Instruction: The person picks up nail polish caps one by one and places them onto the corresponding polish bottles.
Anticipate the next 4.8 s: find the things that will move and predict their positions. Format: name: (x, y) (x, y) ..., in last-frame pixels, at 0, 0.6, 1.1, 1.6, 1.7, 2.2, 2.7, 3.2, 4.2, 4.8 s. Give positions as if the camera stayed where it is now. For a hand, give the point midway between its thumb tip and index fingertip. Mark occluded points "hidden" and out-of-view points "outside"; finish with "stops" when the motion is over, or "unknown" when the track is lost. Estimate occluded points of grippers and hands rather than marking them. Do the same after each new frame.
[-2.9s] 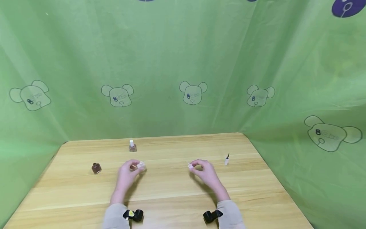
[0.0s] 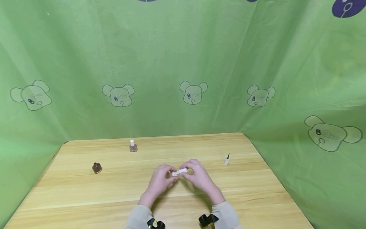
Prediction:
right hand: (189, 171) (189, 172) (189, 174) (188, 166) (188, 167) (189, 168) (188, 164) (188, 167) (188, 165) (191, 162)

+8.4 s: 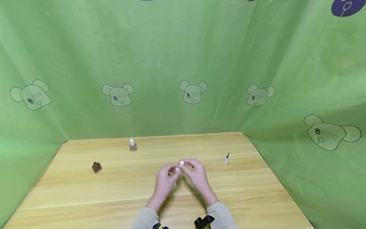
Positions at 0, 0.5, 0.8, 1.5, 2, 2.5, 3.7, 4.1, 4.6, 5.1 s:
clear nail polish bottle: (177, 170) (177, 167) (176, 163) (171, 152) (168, 146) stops
white cap with clear brush: (181, 164) (180, 162) (178, 159) (172, 148) (168, 141) stops
left hand: (189, 168) (188, 166) (186, 162) (181, 151) (177, 144) (177, 143) (176, 144) (176, 143) (175, 142) (172, 144)
right hand: (189, 162) (191, 160) (200, 156) (226, 150) (238, 151) (241, 152) (234, 158) stops

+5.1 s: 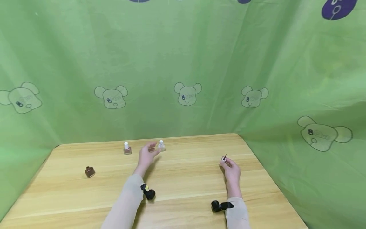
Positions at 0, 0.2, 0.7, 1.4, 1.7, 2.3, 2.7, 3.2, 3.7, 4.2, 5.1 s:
white cap with dark brush: (223, 161) (223, 160) (223, 160) (220, 157) (217, 157) (211, 157) (206, 157) (201, 157) (198, 159) (195, 160) (189, 161)
left hand: (168, 146) (165, 147) (159, 149) (145, 155) (139, 156) (125, 157) (112, 160) (99, 164) (98, 167) (100, 168) (104, 166)
right hand: (230, 159) (230, 159) (231, 158) (227, 156) (225, 155) (218, 155) (213, 155) (208, 156) (204, 156) (202, 157) (196, 159)

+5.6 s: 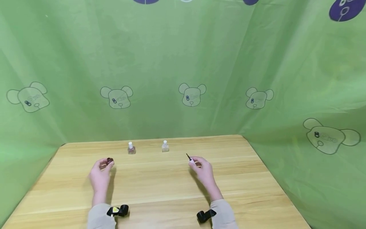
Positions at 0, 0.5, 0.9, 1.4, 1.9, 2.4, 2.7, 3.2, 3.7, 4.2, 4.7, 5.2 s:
dark red nail polish bottle: (109, 162) (121, 159) (135, 159) (148, 161) (160, 164) (166, 167) (168, 168) (170, 169) (170, 170) (172, 171) stops
white cap with dark brush: (192, 162) (192, 161) (192, 161) (191, 161) (190, 161) (189, 162) (187, 163) (184, 166) (184, 167) (183, 167) stops
left hand: (120, 160) (133, 157) (146, 157) (160, 159) (171, 163) (177, 166) (180, 168) (182, 169) (182, 169) (184, 170) stops
right hand: (199, 160) (199, 158) (200, 160) (198, 160) (196, 160) (194, 161) (192, 163) (190, 166) (190, 167) (189, 168) stops

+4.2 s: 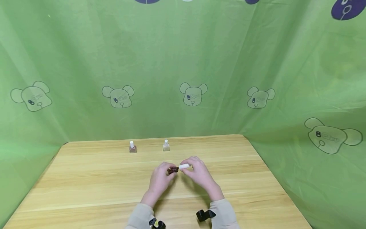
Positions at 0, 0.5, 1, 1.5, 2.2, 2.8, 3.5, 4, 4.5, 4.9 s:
right hand: (189, 167) (188, 168) (188, 169) (189, 161) stops

